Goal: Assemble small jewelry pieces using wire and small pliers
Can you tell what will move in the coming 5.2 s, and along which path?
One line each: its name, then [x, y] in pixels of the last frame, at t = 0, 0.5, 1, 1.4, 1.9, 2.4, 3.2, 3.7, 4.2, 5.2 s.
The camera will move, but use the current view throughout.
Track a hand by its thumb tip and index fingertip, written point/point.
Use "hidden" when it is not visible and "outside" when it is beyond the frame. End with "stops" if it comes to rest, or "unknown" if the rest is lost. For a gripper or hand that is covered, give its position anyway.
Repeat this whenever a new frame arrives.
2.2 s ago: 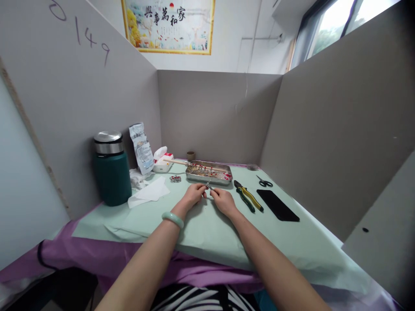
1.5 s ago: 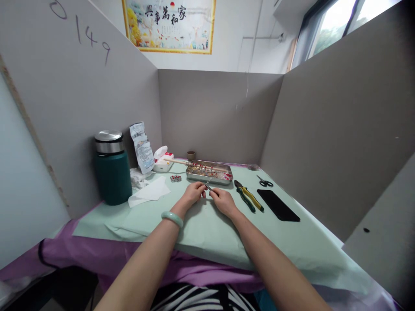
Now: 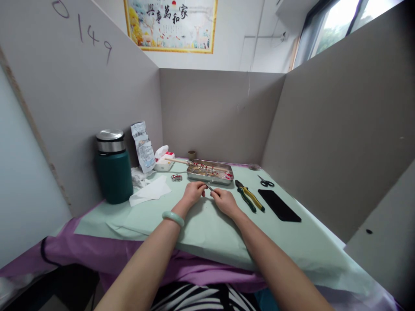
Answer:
small black-handled pliers: [212, 191] [211, 190] [213, 189] [212, 189] [212, 190] [215, 195] [218, 196] [213, 196] [219, 203] [219, 203]
left hand: [205, 186]/[207, 193] [205, 186]/[207, 191] [206, 185]/[208, 188] [207, 184]/[208, 188] [207, 187]/[209, 190] [208, 186]/[213, 182] [210, 184]/[210, 188] [204, 182]/[206, 182] [215, 194]/[214, 199] [215, 192]/[214, 197]
right hand: [212, 192]/[210, 197] [212, 192]/[211, 196] [214, 190]/[212, 196] [213, 191]/[210, 196] [212, 192]/[211, 197] [214, 190]/[210, 196] [217, 189]/[210, 194] [211, 197]/[209, 197] [216, 186]/[214, 188] [215, 187]/[214, 191]

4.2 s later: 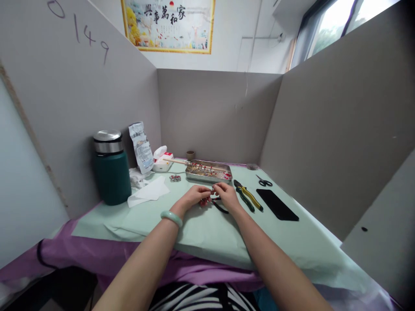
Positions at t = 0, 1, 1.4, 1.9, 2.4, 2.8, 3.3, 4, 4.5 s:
small beaded wire jewelry piece: [212, 190] [211, 191] [211, 190] [212, 190] [214, 189] [212, 187] [212, 189] [210, 189] [199, 188]
left hand: [213, 194]/[212, 199] [214, 192]/[212, 197] [210, 185]/[214, 194] [213, 189]/[214, 196] [210, 192]/[213, 188] [206, 189]/[206, 184] [213, 192]/[212, 195] [212, 190]/[211, 192] [204, 182]/[202, 184]
right hand: [214, 186]/[212, 188] [214, 187]/[212, 191] [216, 184]/[214, 188] [214, 186]/[213, 189] [219, 184]/[219, 188] [217, 185]/[217, 187] [216, 183]/[213, 187] [213, 187]/[211, 187] [209, 198]/[212, 196]

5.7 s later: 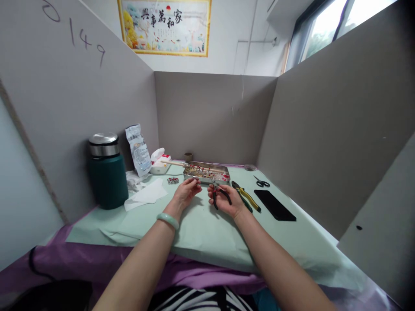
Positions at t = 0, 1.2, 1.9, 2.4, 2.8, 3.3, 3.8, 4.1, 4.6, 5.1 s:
small black-handled pliers: [219, 193] [212, 196] [215, 194] [213, 191] [213, 190] [212, 193] stops
small beaded wire jewelry piece: [198, 181] [206, 185] [209, 188] [209, 189] [208, 186] [205, 184] [200, 179] stops
left hand: [197, 181]/[196, 180] [206, 185]/[207, 183] [208, 193]/[214, 191] [207, 193]/[213, 191] [208, 188]/[210, 185] [206, 183]/[208, 182] [200, 179]/[202, 177] [195, 177]/[196, 178] stops
right hand: [219, 186]/[212, 186] [212, 191]/[207, 190] [213, 191]/[209, 192] [213, 191]/[207, 188] [212, 192]/[206, 190] [211, 191]/[205, 189] [209, 192]/[203, 191] [208, 193]/[203, 194] stops

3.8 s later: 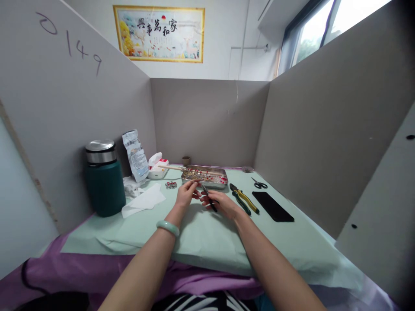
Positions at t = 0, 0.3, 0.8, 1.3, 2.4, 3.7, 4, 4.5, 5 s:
left hand: [199, 183]/[200, 181] [193, 181]/[195, 182] [193, 181]/[194, 181] [195, 183]/[196, 182] [196, 183]/[198, 187] [196, 179]/[196, 178] [190, 182]/[191, 182] [192, 184]/[192, 182] [201, 187]/[203, 181]
right hand: [208, 196]/[202, 194] [206, 196]/[202, 198] [208, 194]/[204, 196] [207, 196]/[203, 198] [207, 193]/[208, 200] [207, 193]/[203, 196] [205, 195]/[202, 198] [205, 194]/[202, 198] [210, 191]/[208, 196]

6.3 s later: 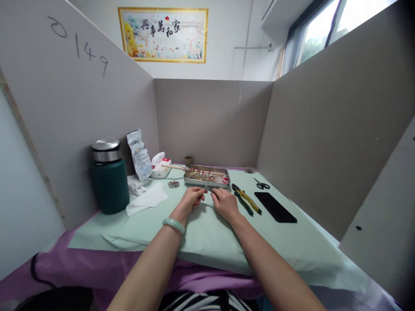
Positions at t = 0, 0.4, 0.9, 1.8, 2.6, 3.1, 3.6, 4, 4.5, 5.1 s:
small black-handled pliers: [211, 192] [215, 190] [215, 192] [212, 192] [214, 197] stops
left hand: [207, 189]/[207, 193] [206, 188]/[208, 185] [210, 189]/[211, 186] [207, 184]/[207, 188] [202, 181]/[204, 188] [202, 185]/[204, 189] [202, 188]/[204, 190] stops

